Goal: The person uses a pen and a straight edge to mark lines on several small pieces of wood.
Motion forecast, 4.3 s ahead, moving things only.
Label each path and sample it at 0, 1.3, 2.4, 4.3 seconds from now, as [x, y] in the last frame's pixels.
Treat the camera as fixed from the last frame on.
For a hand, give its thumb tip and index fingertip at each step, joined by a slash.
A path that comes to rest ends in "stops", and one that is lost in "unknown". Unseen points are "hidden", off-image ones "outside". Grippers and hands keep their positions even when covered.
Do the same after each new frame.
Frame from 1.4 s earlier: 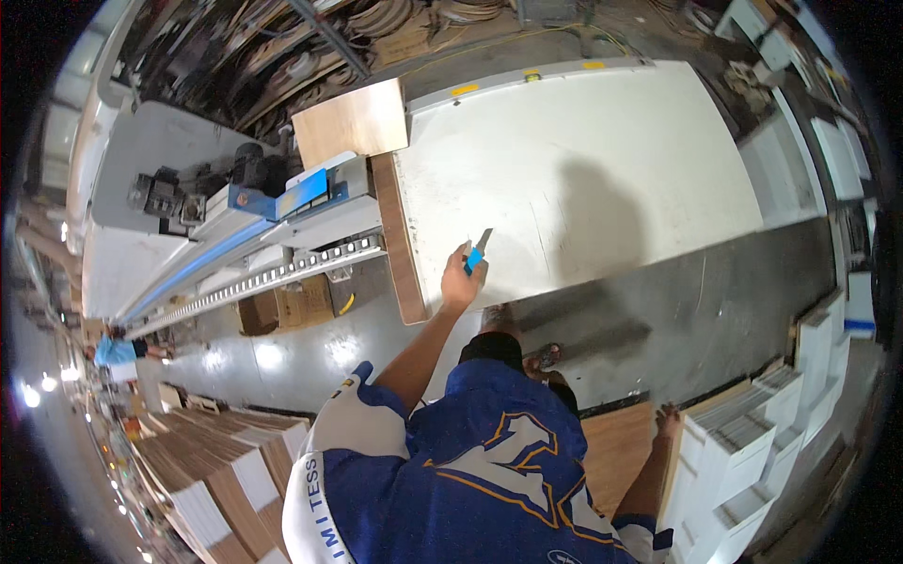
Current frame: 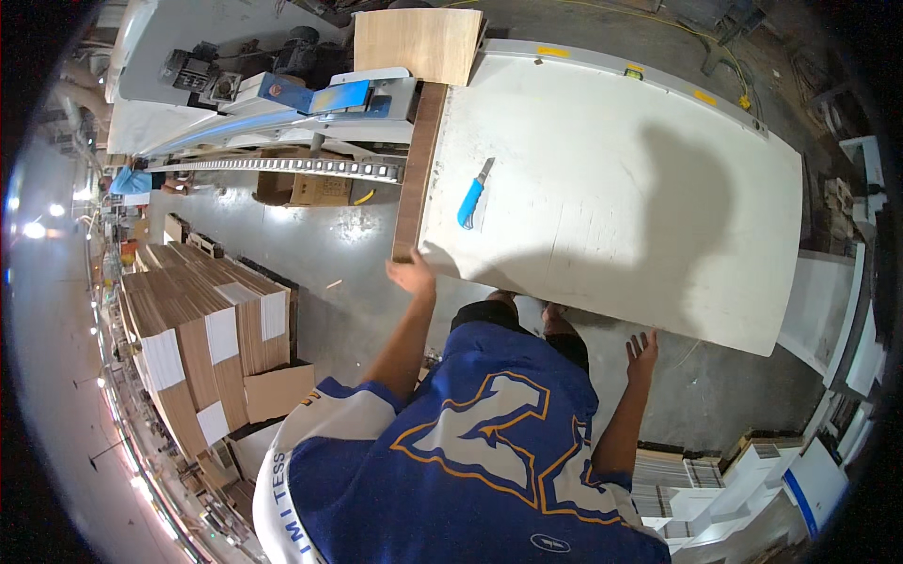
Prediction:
left hand: [413, 242]/[384, 254] [442, 239]/[456, 253] [534, 247]/[541, 263] [458, 382]/[452, 383]
right hand: [654, 328]/[653, 328] [634, 370]/[629, 367] [622, 447]/[616, 444] [605, 422]/[607, 416]

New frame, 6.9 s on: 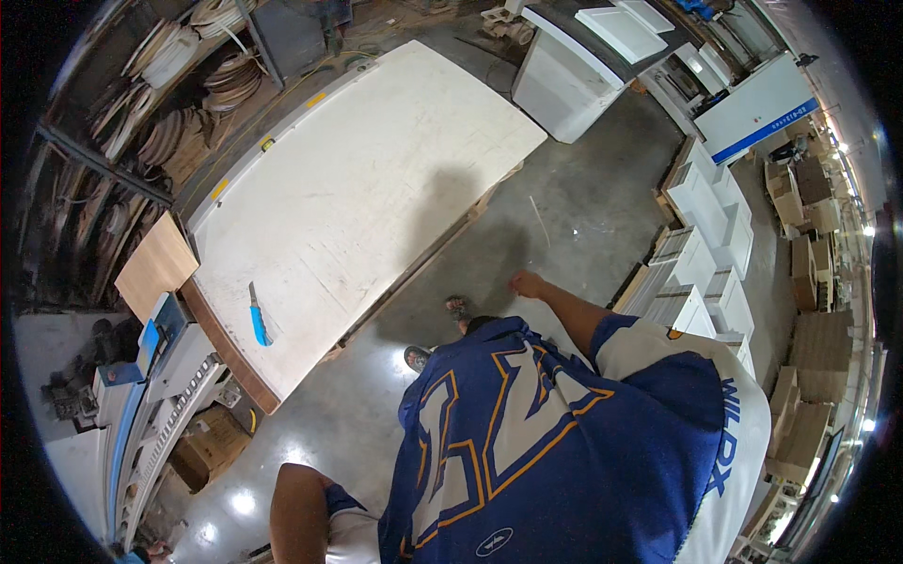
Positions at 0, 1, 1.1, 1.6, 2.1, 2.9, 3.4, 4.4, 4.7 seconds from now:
right hand: [506, 286]/[511, 287] [497, 284]/[491, 275] [492, 279]/[487, 271] [501, 286]/[490, 273] [501, 283]/[490, 271] [370, 450]/[301, 429] [357, 343]/[380, 357] [330, 282]/[283, 298] [366, 373]/[324, 357]

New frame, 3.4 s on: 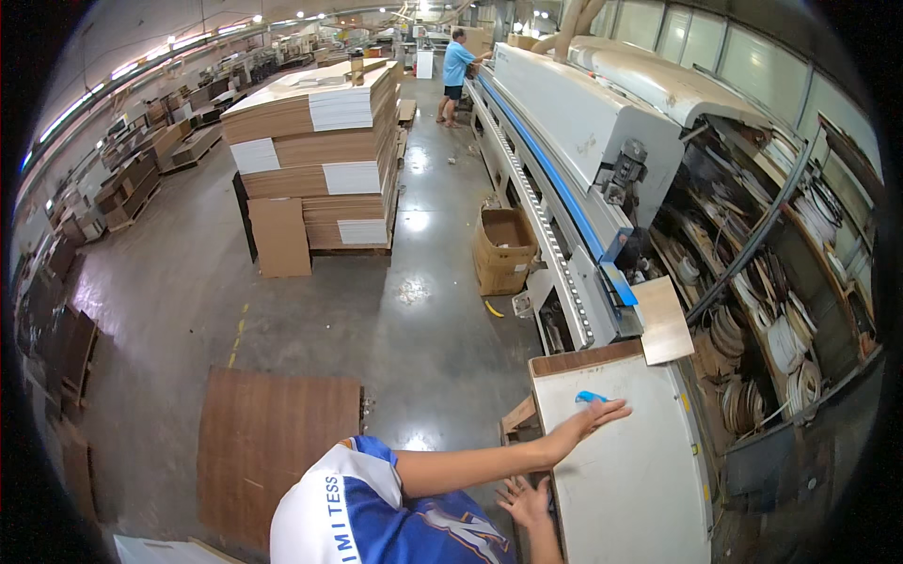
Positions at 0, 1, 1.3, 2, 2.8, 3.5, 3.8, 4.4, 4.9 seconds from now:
left hand: [593, 398]/[618, 402] [544, 440]/[541, 453] [585, 451]/[594, 468] [538, 454]/[540, 432] [554, 457]/[559, 449] [575, 450]/[575, 444] [598, 477]/[602, 476] [584, 449]/[575, 444] [611, 526]/[646, 481]
right hand: [548, 470]/[515, 473] [648, 496]/[641, 456] [557, 479]/[579, 454] [595, 495]/[572, 478] [589, 495]/[569, 479] [621, 490]/[611, 459] [600, 486]/[614, 461] [640, 510]/[634, 465] [629, 496]/[603, 458]

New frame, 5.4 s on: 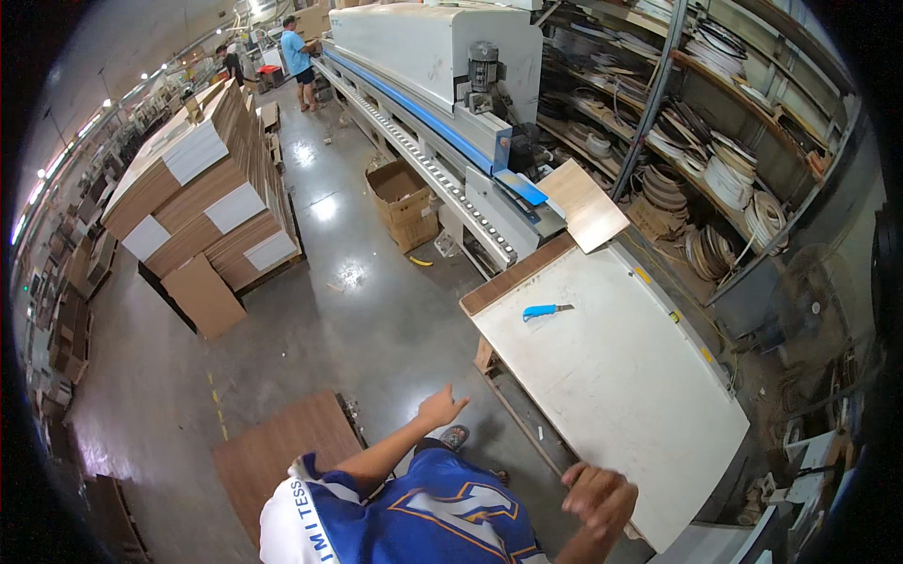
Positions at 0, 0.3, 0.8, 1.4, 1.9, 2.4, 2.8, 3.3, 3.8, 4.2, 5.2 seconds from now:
left hand: [468, 395]/[450, 383] [473, 400]/[456, 386] [471, 398]/[456, 381] [495, 408]/[490, 384] [502, 433]/[508, 417] [527, 466]/[541, 452] [554, 520]/[570, 511] outside outside outside [767, 480]/[767, 487]
right hand: [609, 521]/[591, 514] outside outside outside [577, 498]/[537, 512] outside outside outside outside outside [762, 515]/[772, 499]

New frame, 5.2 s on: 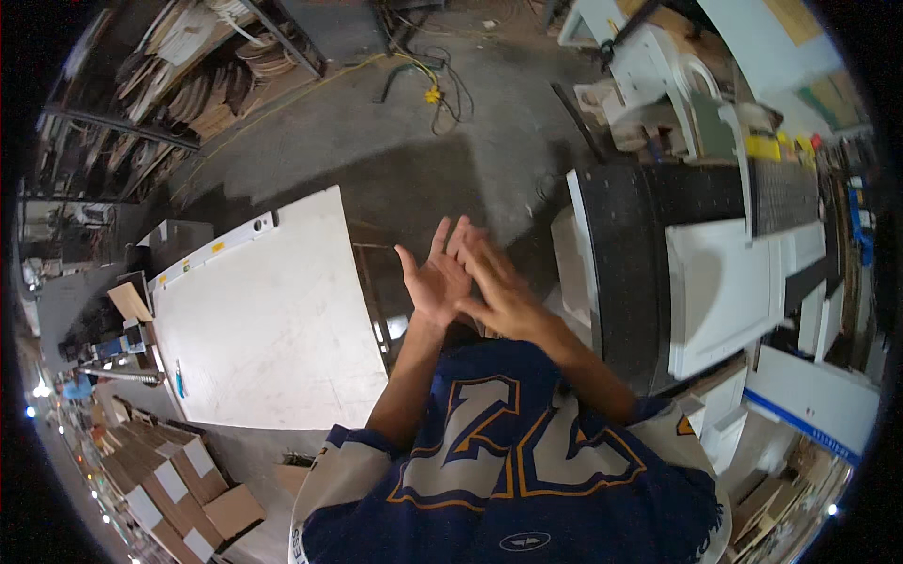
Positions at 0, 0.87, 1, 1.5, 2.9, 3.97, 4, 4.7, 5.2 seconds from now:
left hand: [397, 245]/[453, 217] [409, 97]/[405, 101] [433, 35]/[426, 37] [393, 86]/[393, 96] [457, 2]/[462, 10] outside outside outside outside
right hand: [458, 306]/[468, 242] [491, 44]/[487, 53] [504, 43]/[495, 48] outside outside outside outside outside outside

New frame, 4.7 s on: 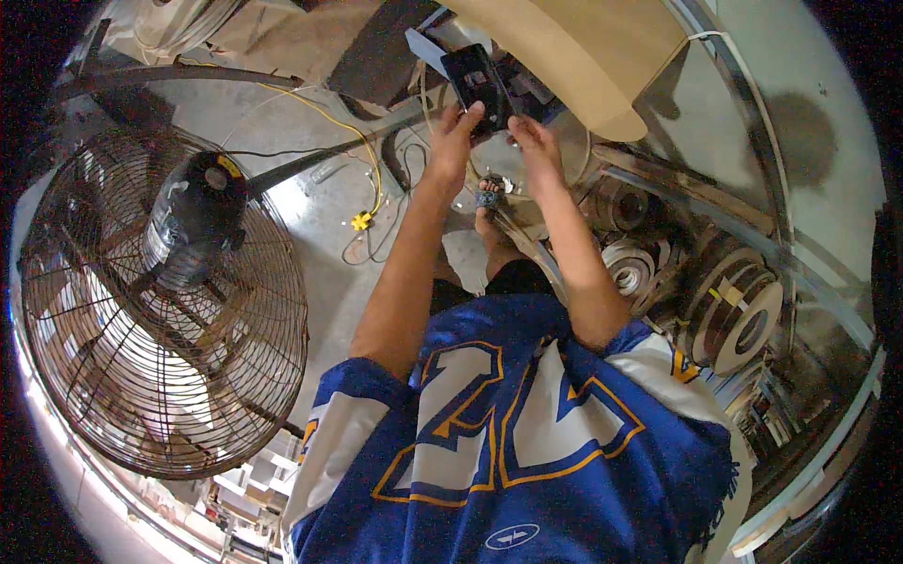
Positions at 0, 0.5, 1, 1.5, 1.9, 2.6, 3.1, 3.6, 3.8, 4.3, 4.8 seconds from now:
black smartphone: [477, 89] [451, 111] [437, 127] [445, 134] [446, 134] [445, 132] [446, 132] [444, 134] [449, 131] [457, 131] [461, 129]
left hand: [477, 102]/[473, 94] [477, 142]/[458, 116] [436, 146]/[433, 132] [444, 151]/[428, 126] [459, 156]/[431, 123] [439, 148]/[425, 124] [455, 146]/[435, 122] [419, 142]/[428, 129] [423, 139]/[434, 128] [449, 140]/[445, 125] [444, 140]/[445, 126]
right hand: [510, 117]/[507, 118] [489, 149]/[485, 142] [480, 164]/[475, 156] [485, 170]/[481, 161] [487, 174]/[482, 164] [487, 172]/[481, 164] [488, 170]/[483, 161] [490, 170]/[485, 162] [497, 162]/[490, 156] [505, 162]/[492, 155] [509, 158]/[494, 153]

